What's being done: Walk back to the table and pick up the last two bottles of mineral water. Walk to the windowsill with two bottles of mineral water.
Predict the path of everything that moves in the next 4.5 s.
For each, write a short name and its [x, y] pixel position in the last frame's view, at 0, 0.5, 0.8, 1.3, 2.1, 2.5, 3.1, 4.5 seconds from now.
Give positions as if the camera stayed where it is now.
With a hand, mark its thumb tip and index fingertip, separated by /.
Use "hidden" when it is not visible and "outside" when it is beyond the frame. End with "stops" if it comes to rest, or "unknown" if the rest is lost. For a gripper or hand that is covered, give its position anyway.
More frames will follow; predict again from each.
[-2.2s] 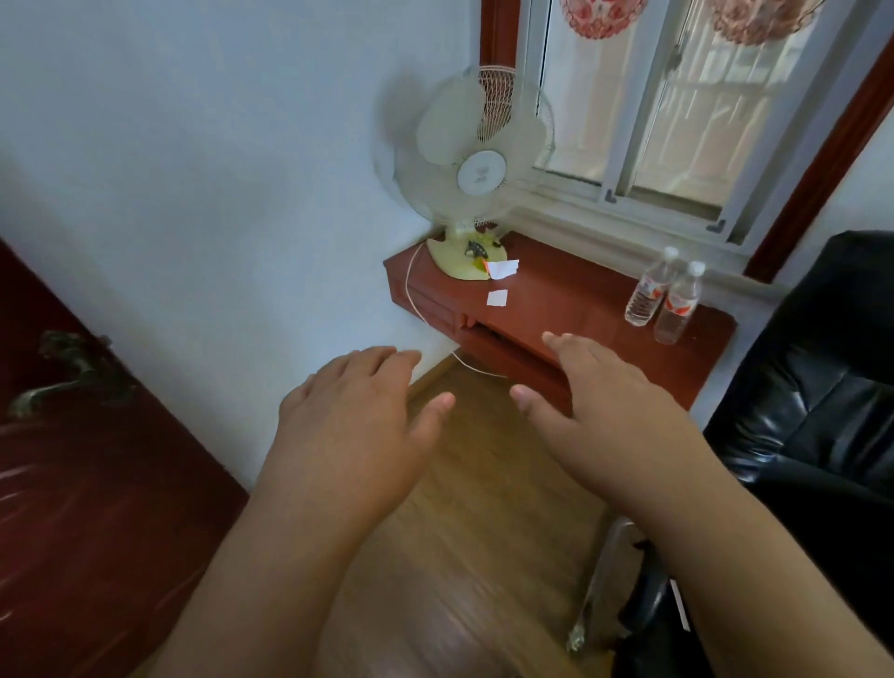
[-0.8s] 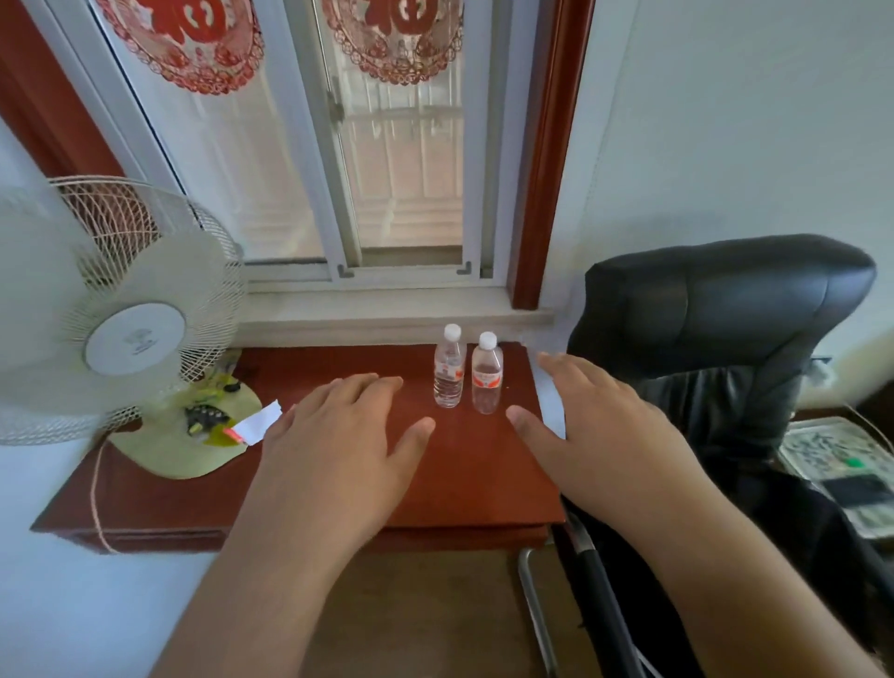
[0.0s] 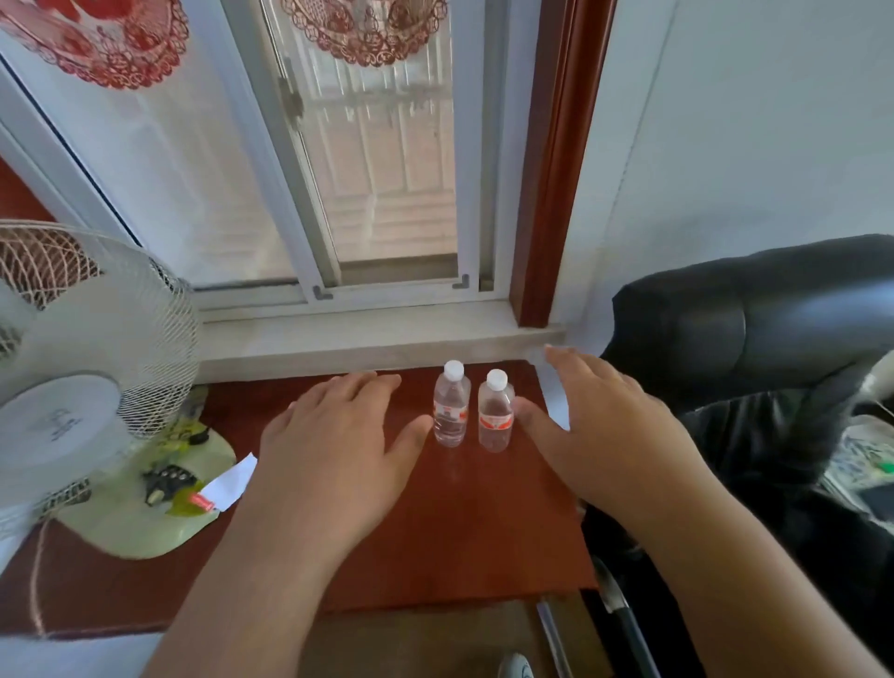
clear water bottle with white cap: [451, 407] [451, 407] [451, 407] [451, 407] [448, 418] [446, 432] [446, 429] [438, 344]
clear bottle with red label: [496, 412] [496, 412] [496, 412] [496, 412] [485, 427] [480, 437] [480, 443] [501, 336]
left hand: [427, 408]/[397, 363] [437, 333]/[407, 305] [441, 317]/[417, 290] [461, 375]/[453, 350] [437, 398]/[437, 385] [443, 404]/[435, 395] [452, 404]/[450, 401] [473, 326]/[430, 261]
right hand: [513, 388]/[545, 334] [498, 316]/[521, 272] [493, 309]/[519, 273] [486, 383]/[500, 349] [474, 403]/[480, 389] [467, 416]/[474, 401] [470, 426]/[476, 402] [479, 315]/[506, 261]

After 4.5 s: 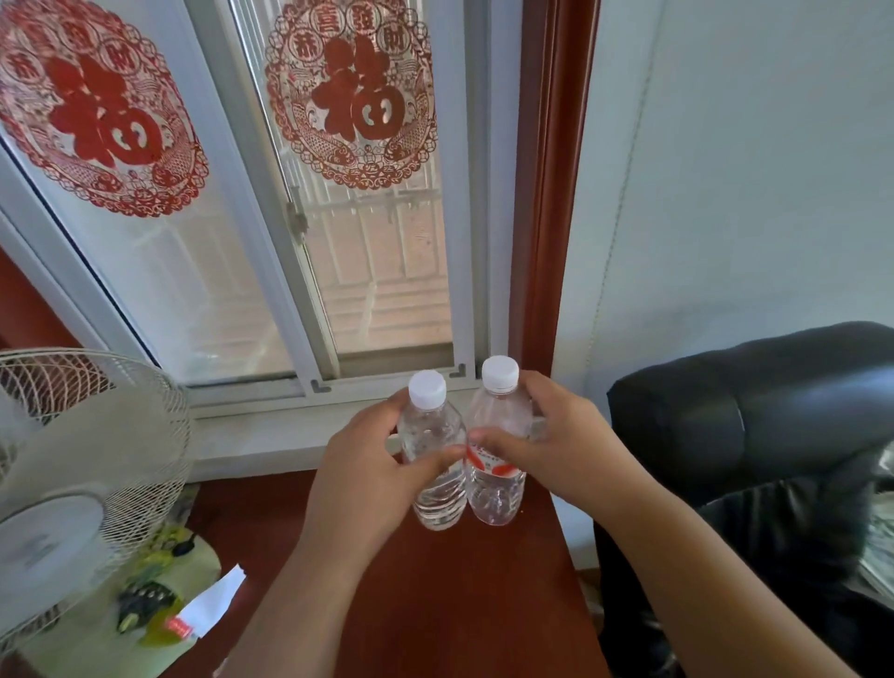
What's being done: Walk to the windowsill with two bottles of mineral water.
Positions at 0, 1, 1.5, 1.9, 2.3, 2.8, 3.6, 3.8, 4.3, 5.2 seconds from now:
clear water bottle with white cap: [433, 454] [419, 426] [483, 473] outside hidden hidden hidden hidden hidden hidden
clear bottle with red label: [497, 443] [511, 442] [597, 542] outside hidden hidden hidden hidden hidden hidden
left hand: [465, 447]/[422, 379] [456, 438]/[436, 369] [519, 502]/[520, 420] outside/[810, 629] unknown
right hand: [471, 434]/[497, 374] [481, 439]/[521, 381] [560, 529]/[630, 491] outside unknown

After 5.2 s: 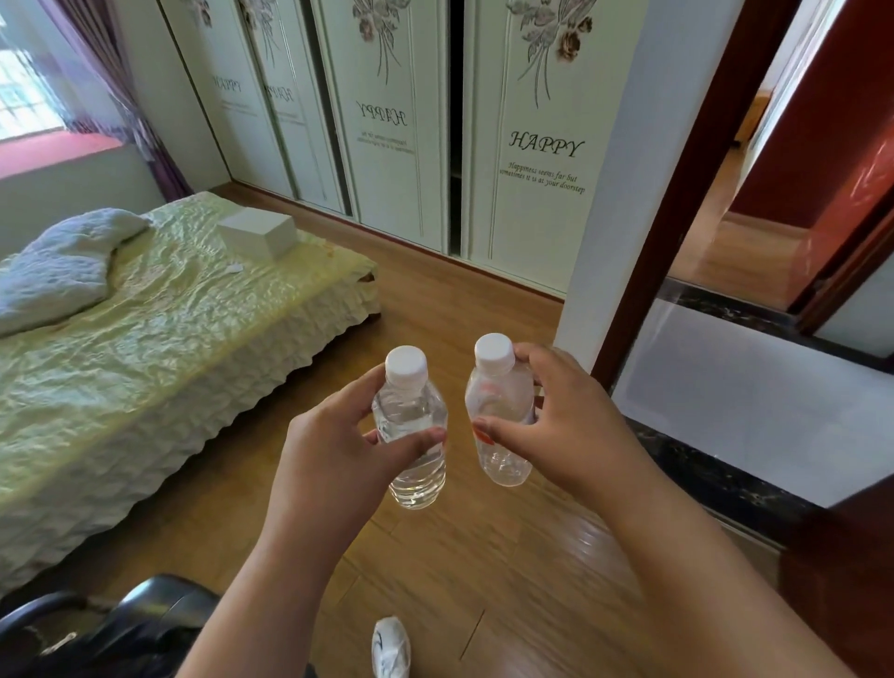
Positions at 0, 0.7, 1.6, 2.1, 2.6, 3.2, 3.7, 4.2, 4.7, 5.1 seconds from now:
clear water bottle with white cap: [411, 429] [315, 257] [352, 205] [385, 163] [371, 142] [346, 126] [369, 106] [393, 96] [390, 95] [372, 78]
clear bottle with red label: [500, 411] [372, 249] [399, 202] [423, 164] [404, 138] [377, 125] [396, 105] [415, 91] [413, 90] [390, 76]
left hand: [449, 440]/[415, 365] [335, 263]/[317, 218] [370, 211]/[355, 179] [401, 167]/[383, 142] [383, 144]/[369, 122] [357, 129]/[348, 109] [378, 109]/[369, 91] [402, 97]/[391, 85] [398, 94]/[390, 86] [379, 79]/[373, 66]
right hand: [473, 421]/[501, 342] [353, 254]/[384, 210] [385, 203]/[407, 179] [410, 165]/[425, 142] [393, 140]/[409, 120] [368, 127]/[382, 110] [389, 107]/[400, 91] [407, 95]/[417, 77] [406, 92]/[415, 78] [384, 78]/[393, 64]

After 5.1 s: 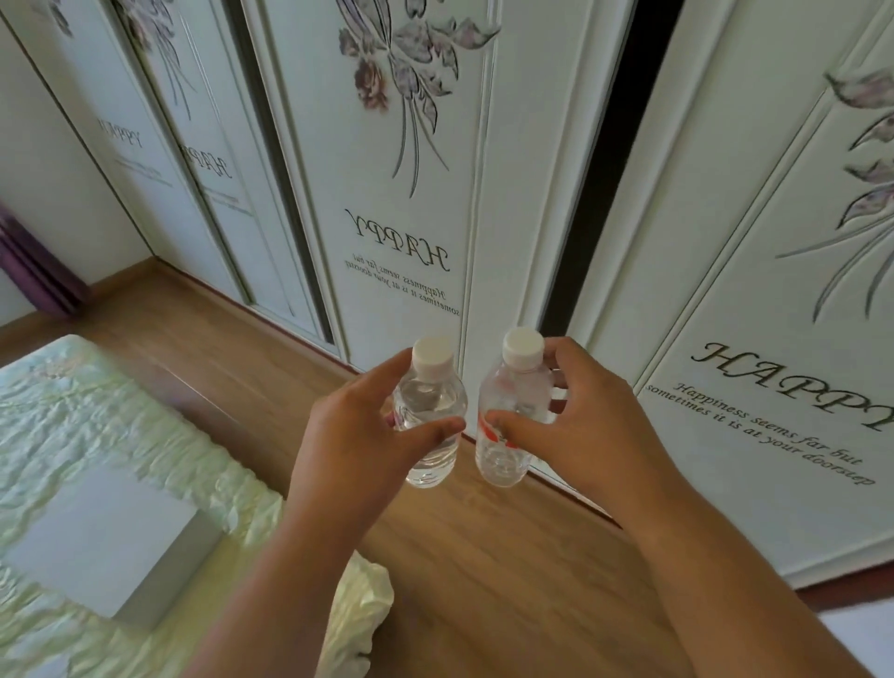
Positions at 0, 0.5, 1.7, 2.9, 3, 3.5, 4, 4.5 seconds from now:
clear water bottle with white cap: [429, 414] [361, 340] [324, 225] [129, 194] [121, 184] [110, 134] [103, 121] [36, 113]
clear bottle with red label: [513, 408] [436, 316] [358, 216] [175, 184] [165, 173] [143, 130] [137, 123] [79, 114]
left hand: [467, 433]/[429, 343] [392, 347]/[352, 287] [350, 221]/[299, 194] [154, 191]/[103, 169] [146, 183]/[96, 159] [132, 135]/[85, 114] [122, 120]/[84, 104] [56, 113]/[21, 96]
right hand: [485, 418]/[523, 349] [420, 326]/[441, 274] [352, 226]/[340, 190] [166, 193]/[159, 164] [156, 182]/[148, 155] [137, 136]/[126, 112] [129, 129]/[122, 107] [71, 119]/[68, 97]

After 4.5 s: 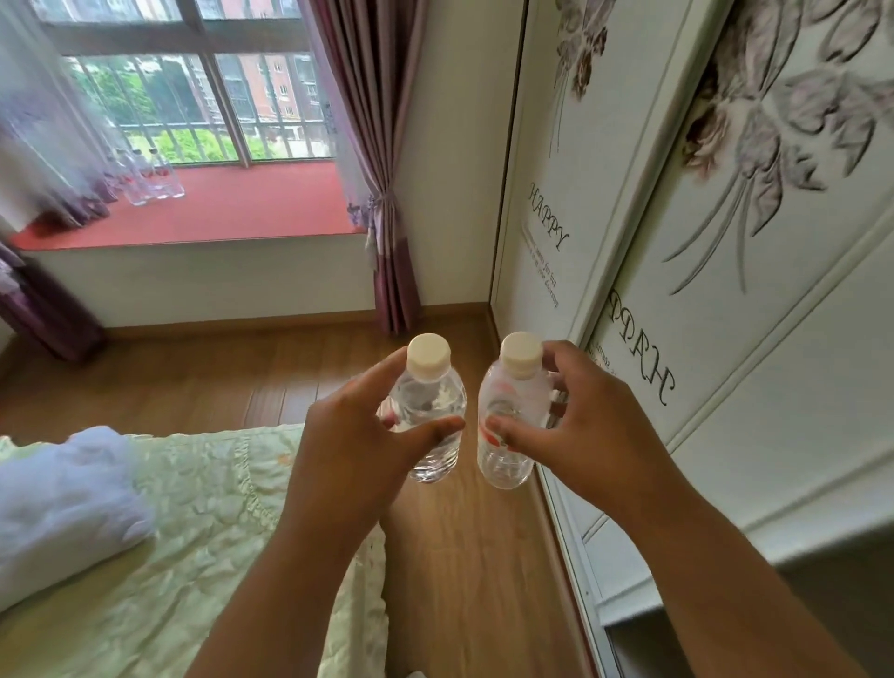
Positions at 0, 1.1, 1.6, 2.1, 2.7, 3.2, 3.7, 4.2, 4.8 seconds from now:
clear water bottle with white cap: [429, 411] [438, 222] [426, 199] [356, 169] [284, 145] [269, 127] [255, 145] [192, 127] [90, 151]
clear bottle with red label: [513, 411] [487, 219] [476, 196] [397, 158] [317, 137] [287, 120] [276, 131] [216, 119] [119, 130]
left hand: [465, 434]/[430, 345] [462, 228]/[426, 184] [444, 205]/[420, 169] [372, 173]/[352, 143] [301, 153]/[276, 118] [286, 127]/[248, 108] [272, 142]/[235, 131] [209, 130]/[173, 108] [110, 147]/[60, 137]
right hand: [488, 429]/[518, 350] [472, 229]/[480, 183] [463, 204]/[473, 168] [386, 165]/[397, 135] [309, 143]/[308, 120] [286, 127]/[271, 105] [275, 137]/[258, 119] [214, 124]/[198, 105] [118, 136]/[101, 117]

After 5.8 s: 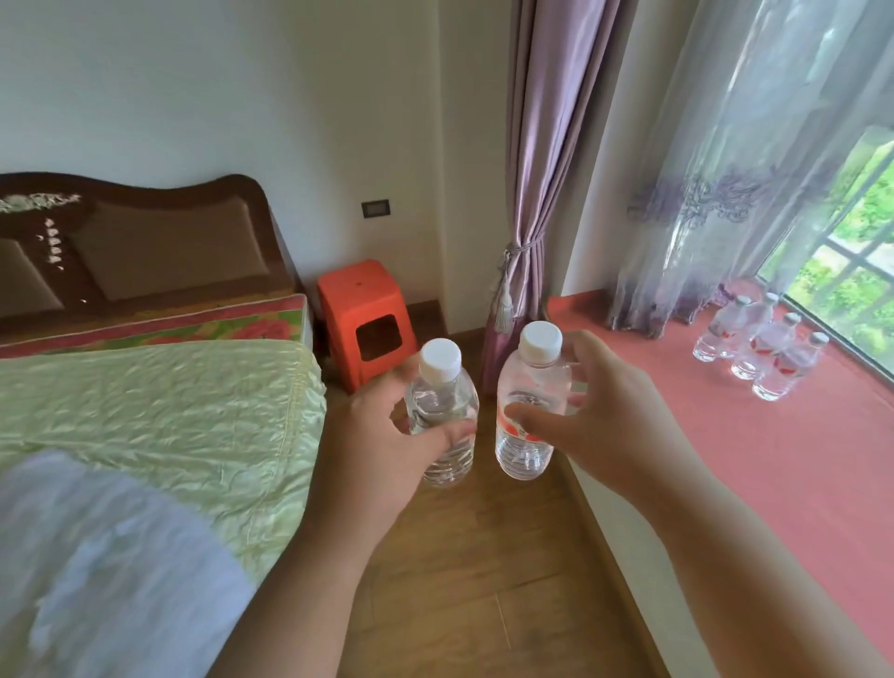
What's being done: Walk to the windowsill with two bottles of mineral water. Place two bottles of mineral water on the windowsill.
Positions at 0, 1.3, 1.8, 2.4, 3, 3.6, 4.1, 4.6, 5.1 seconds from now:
clear water bottle with white cap: [441, 414] [517, 210] [576, 183] [696, 208] [744, 246] [767, 298] [765, 326] [754, 331] [759, 334]
clear bottle with red label: [532, 403] [575, 233] [641, 200] [755, 230] [783, 270] [784, 344] [785, 356] [772, 357] [770, 360]
left hand: [481, 427]/[444, 357] [529, 221]/[535, 183] [587, 199]/[596, 160] [701, 226]/[725, 189] [743, 258]/[778, 233] [770, 306]/[790, 294] [770, 331]/[777, 327] [760, 337]/[768, 333] [761, 339]/[774, 335]
right hand: [513, 417]/[537, 349] [559, 234]/[598, 210] [627, 201]/[660, 179] [739, 226]/[783, 219] [764, 269]/[811, 262] [769, 339]/[799, 344] [778, 350]/[797, 356] [766, 352]/[787, 359] [762, 355]/[783, 362]

